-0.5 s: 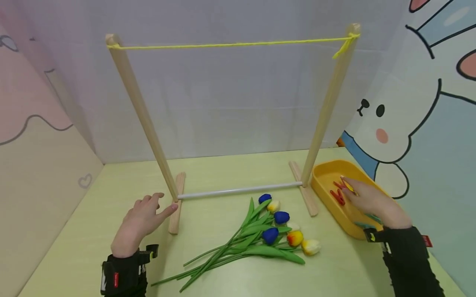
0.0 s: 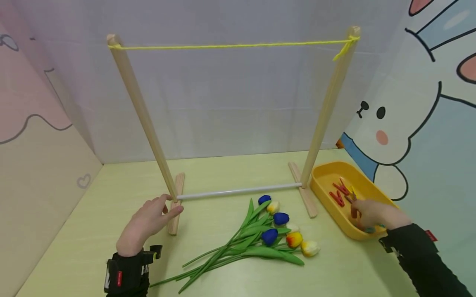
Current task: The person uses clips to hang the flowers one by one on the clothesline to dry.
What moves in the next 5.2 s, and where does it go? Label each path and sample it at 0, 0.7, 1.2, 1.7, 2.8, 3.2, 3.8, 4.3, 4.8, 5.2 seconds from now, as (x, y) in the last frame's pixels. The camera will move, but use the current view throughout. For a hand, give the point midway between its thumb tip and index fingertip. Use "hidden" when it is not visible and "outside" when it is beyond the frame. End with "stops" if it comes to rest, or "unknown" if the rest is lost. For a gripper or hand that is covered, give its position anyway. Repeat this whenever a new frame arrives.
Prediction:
light blue clothespin: (360, 215) (354, 199) (317, 185) (285, 185) (290, 176) (292, 175) (295, 174) (294, 173) (287, 170) (273, 146)
blue tulip: (239, 230) (239, 230) (239, 230) (239, 230) (240, 228) (236, 225) (232, 208) (224, 193) (207, 192) (204, 183)
left hand: (177, 204) (181, 203) (194, 209) (220, 235) (222, 247) (219, 242) (216, 234) (215, 223) (207, 203) (199, 184)

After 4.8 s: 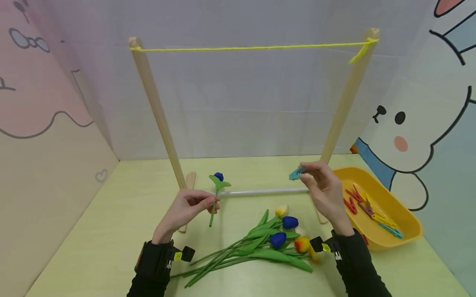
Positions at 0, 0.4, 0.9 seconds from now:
light blue clothespin: (297, 173) (283, 150) hidden
blue tulip: (216, 191) (213, 182) hidden
left hand: (216, 202) (209, 183) unknown
right hand: (300, 171) (288, 146) unknown

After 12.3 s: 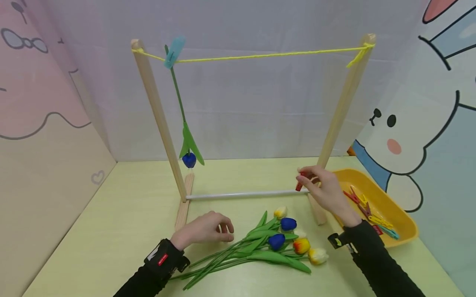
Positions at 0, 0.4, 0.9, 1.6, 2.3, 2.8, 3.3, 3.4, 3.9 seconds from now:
red clothespin: (301, 181) (294, 187) (297, 188) (305, 174) (308, 161) (303, 149) (298, 135) (297, 130) hidden
blue tulip: (248, 239) (248, 239) (245, 236) (242, 225) (241, 205) (234, 194) (230, 187) (229, 186) hidden
left hand: (232, 237) (232, 249) (231, 243) (230, 240) (234, 223) (231, 211) (229, 200) (228, 197) unknown
right hand: (298, 177) (290, 183) (293, 184) (304, 171) (308, 159) (304, 149) (298, 134) (297, 128) unknown

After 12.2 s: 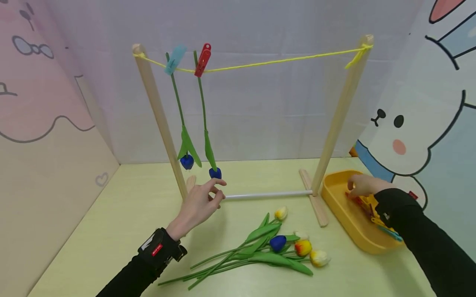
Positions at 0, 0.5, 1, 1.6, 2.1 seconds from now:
red clothespin: (356, 198) (348, 195) (350, 189) (347, 169) (327, 168)
left hand: (224, 191) (225, 192) (225, 194) (228, 196) (232, 211)

